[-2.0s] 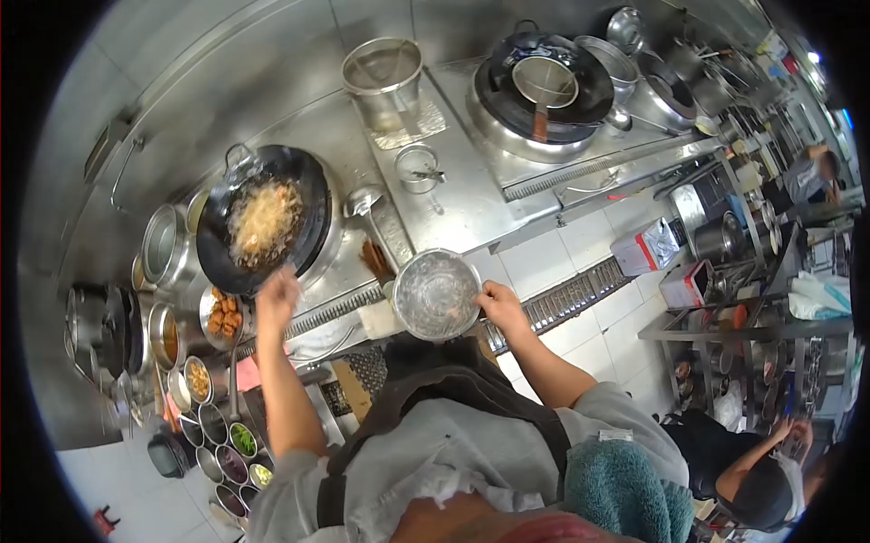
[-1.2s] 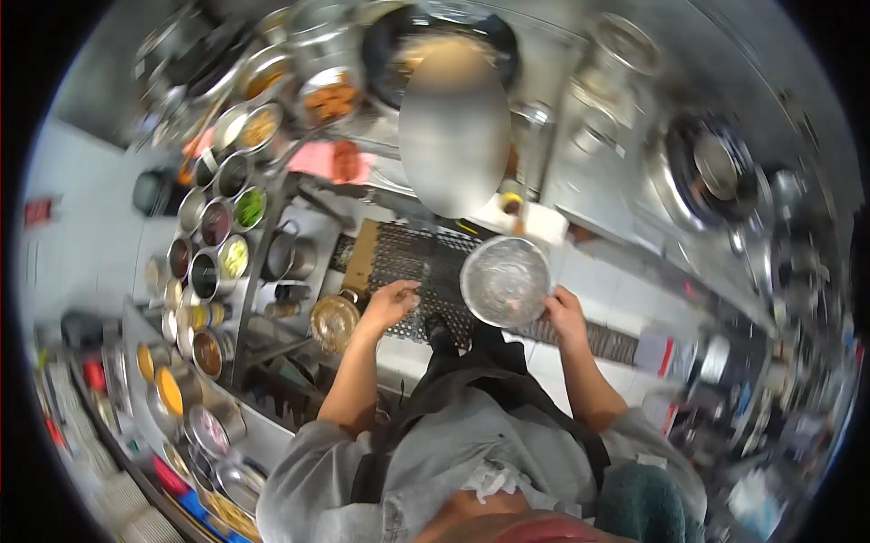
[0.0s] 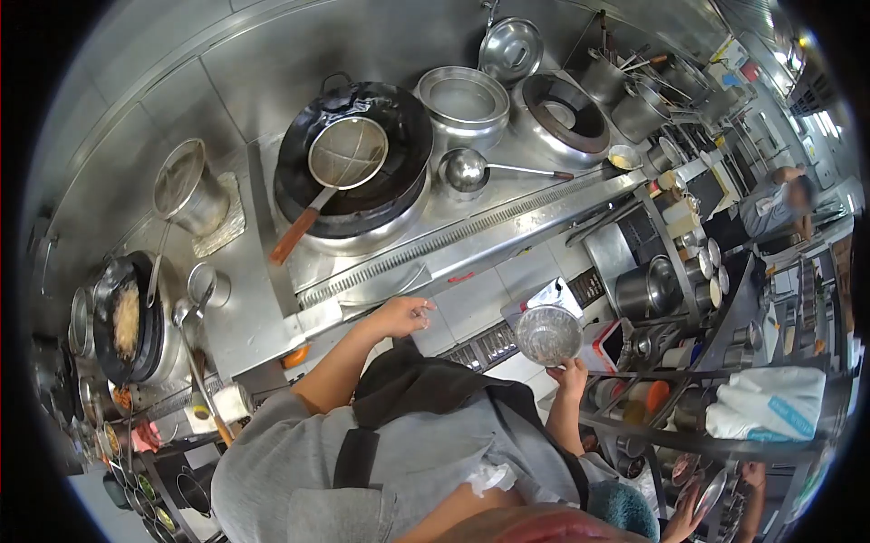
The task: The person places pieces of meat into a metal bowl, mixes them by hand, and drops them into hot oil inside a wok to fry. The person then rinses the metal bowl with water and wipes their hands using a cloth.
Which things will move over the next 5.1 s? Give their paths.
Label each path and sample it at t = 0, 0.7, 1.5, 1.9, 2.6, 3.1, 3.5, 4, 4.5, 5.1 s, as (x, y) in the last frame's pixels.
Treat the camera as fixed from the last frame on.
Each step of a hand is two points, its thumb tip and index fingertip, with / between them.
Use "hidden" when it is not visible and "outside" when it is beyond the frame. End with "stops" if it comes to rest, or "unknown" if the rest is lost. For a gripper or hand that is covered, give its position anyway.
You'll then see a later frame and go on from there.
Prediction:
small metal mixing bowl: (549, 334) (491, 76) (499, 120) (543, 162) (551, 163) (547, 158) (546, 109) (464, 99) (485, 90) (529, 149)
left hand: (426, 323)/(431, 308) (457, 212)/(449, 207) (511, 124)/(506, 123) (544, 172)/(538, 170) (537, 170)/(534, 173) (511, 194)/(513, 192) (491, 212)/(487, 211) (475, 193)/(472, 188) (494, 89)/(492, 86) (533, 149)/(531, 156)
right hand: (566, 356)/(565, 361) (506, 83)/(509, 84) (524, 128)/(525, 132) (561, 170)/(561, 175) (568, 173)/(567, 178) (567, 165)/(567, 165) (559, 118)/(560, 119) (482, 99)/(480, 100) (508, 99)/(508, 101) (549, 156)/(552, 161)

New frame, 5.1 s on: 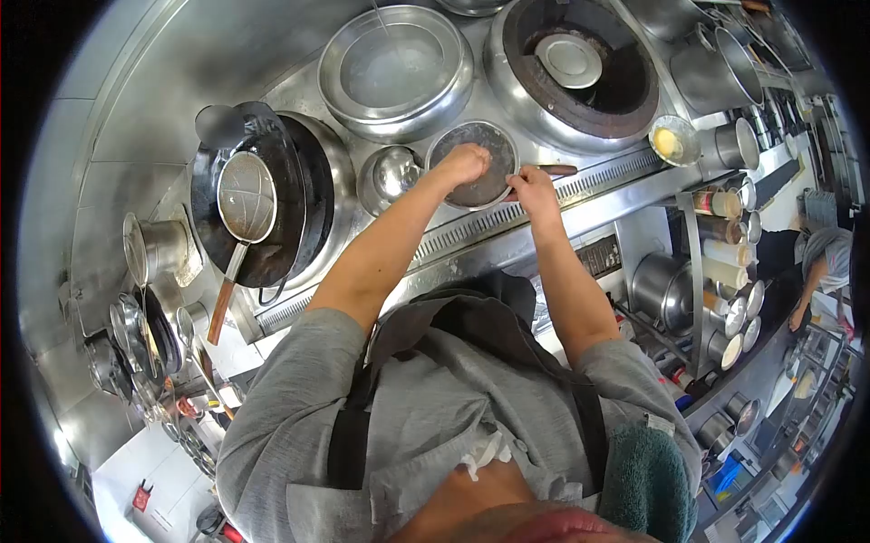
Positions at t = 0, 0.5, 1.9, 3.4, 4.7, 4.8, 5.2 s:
small metal mixing bowl: (473, 166) (503, 167) (388, 76) (474, 168) (503, 144) (517, 152) (558, 158)
left hand: (486, 158)/(485, 167) (443, 176)/(458, 189) (371, 233)/(375, 229) (457, 193)/(463, 196) (394, 291)/(391, 273) (419, 301)/(416, 278) (453, 265)/(449, 242)
right hand: (508, 178)/(513, 186) (537, 180)/(544, 186) (413, 73)/(418, 74) (508, 175)/(518, 175) (530, 170)/(535, 173) (540, 182)/(544, 190) (578, 187)/(577, 189)

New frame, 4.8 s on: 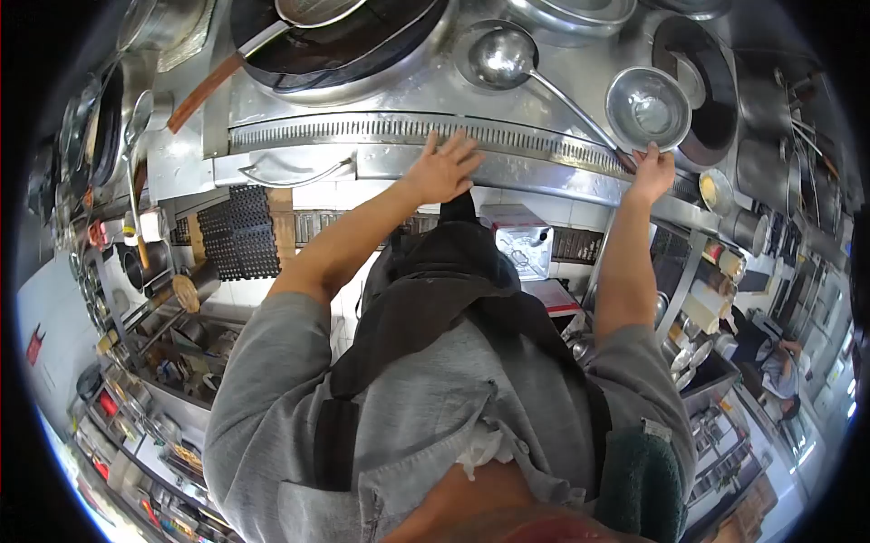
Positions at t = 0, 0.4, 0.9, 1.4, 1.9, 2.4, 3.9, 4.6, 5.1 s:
small metal mixing bowl: (648, 110) (665, 137) (656, 5) outside (527, 30) (503, 133) (667, 158) (575, 120) (533, 94)
left hand: (469, 180)/(481, 155) (522, 164)/(528, 140) (584, 153)/(589, 141) (491, 107)/(490, 97) (464, 52)/(471, 56) (429, 148)/(421, 144) (576, 203)/(596, 193) (485, 112)/(481, 105) (373, 123)/(368, 103)
right hand: (652, 144)/(649, 153) (666, 170)/(664, 171) (673, 39)/(672, 50) outside (572, 53)/(575, 66) (533, 157)/(530, 166) (676, 189)/(673, 198) (601, 144)/(604, 151) (566, 117)/(568, 129)

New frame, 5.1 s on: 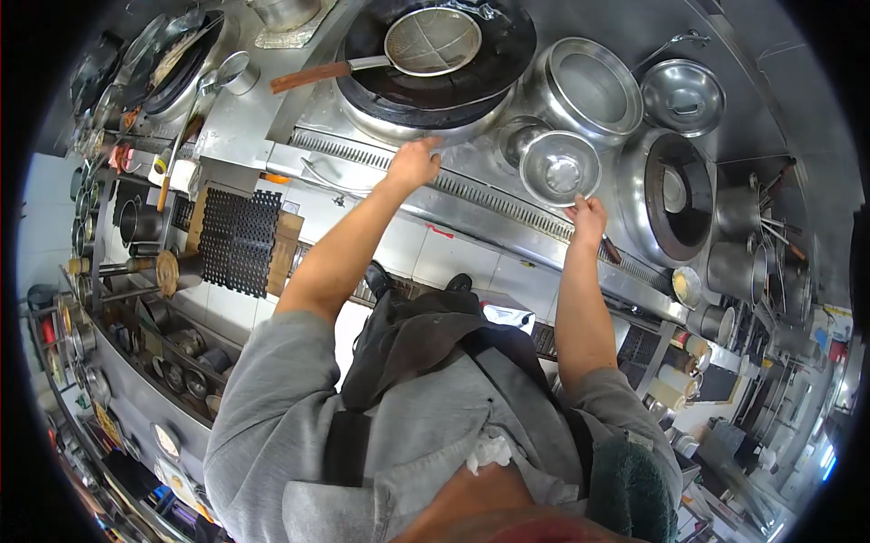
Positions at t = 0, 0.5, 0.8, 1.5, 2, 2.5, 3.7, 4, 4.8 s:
small metal mixing bowl: (560, 168) (427, 154) (298, 200) (325, 410) (264, 404) (207, 455) (218, 483) stops
left hand: (437, 161)/(437, 146) (394, 177)/(385, 177) (282, 242)/(278, 247) (333, 424)/(334, 420) (277, 425)/(278, 423) (220, 469)/(222, 470) outside outside outside
right hand: (576, 195)/(576, 204) (495, 210)/(504, 200) (478, 268)/(479, 257) (408, 250)/(405, 241) (275, 276)/(268, 268) (272, 252)/(272, 247) (322, 491)/(320, 494) outside (320, 500)/(332, 517)

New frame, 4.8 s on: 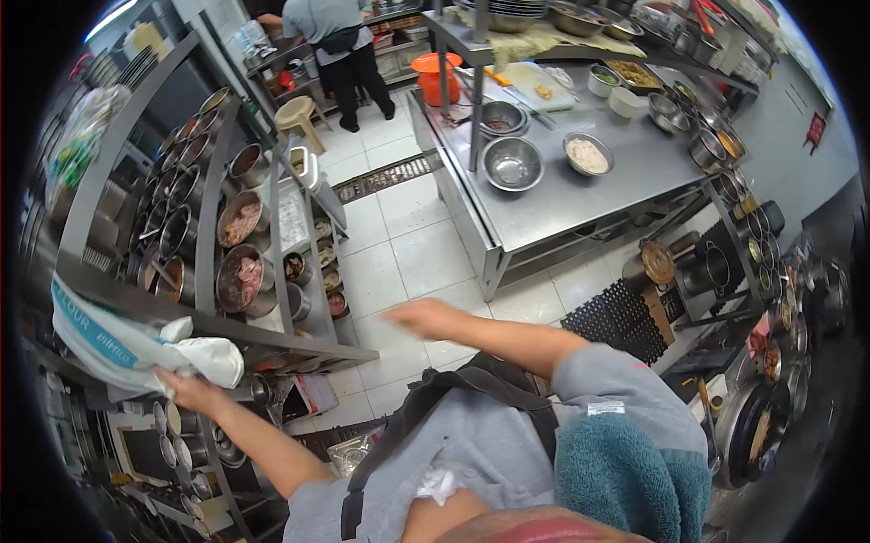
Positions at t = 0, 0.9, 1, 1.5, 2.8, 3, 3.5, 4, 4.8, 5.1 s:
white cloth with teal stripe: (136, 348) (152, 361) stops
small yellow piece of food: hidden hidden hidden (535, 95) hidden hidden hidden (434, 456) outside outside
left hand: (167, 362)/(157, 361) (551, 174)/(548, 167) (561, 134)/(559, 130) (537, 96)/(531, 98) (493, 345)/(486, 344) (502, 416)/(496, 415) (470, 419)/(464, 420) (428, 459)/(431, 461) outside outside
right hand: (406, 325)/(380, 317) (614, 316)/(612, 312) (646, 319)/(646, 318) (677, 299)/(676, 301) (664, 288)/(663, 288) (663, 271)/(660, 271) (603, 286)/(602, 286) (472, 293)/(470, 288) (54, 343)/(44, 348) (49, 329)/(40, 334)

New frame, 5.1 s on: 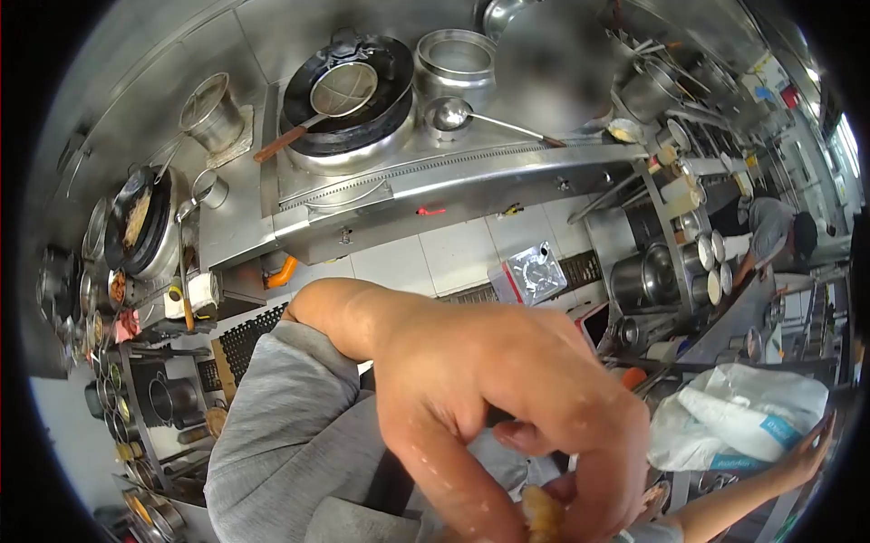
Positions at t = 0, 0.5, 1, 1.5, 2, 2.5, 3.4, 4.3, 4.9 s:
white cloth with teal stripe: (734, 418) (734, 418) (734, 418) (748, 420) (758, 390) (750, 393) (743, 414) (748, 427) (746, 425)
left hand: (510, 541)/(586, 523) (611, 398)/(645, 388) (578, 351)/(617, 324) (764, 436)/(807, 399) (782, 388)/(793, 388) (775, 379)/(784, 383) (732, 392)/(735, 404) (745, 408)/(746, 417) (747, 403)/(750, 410)

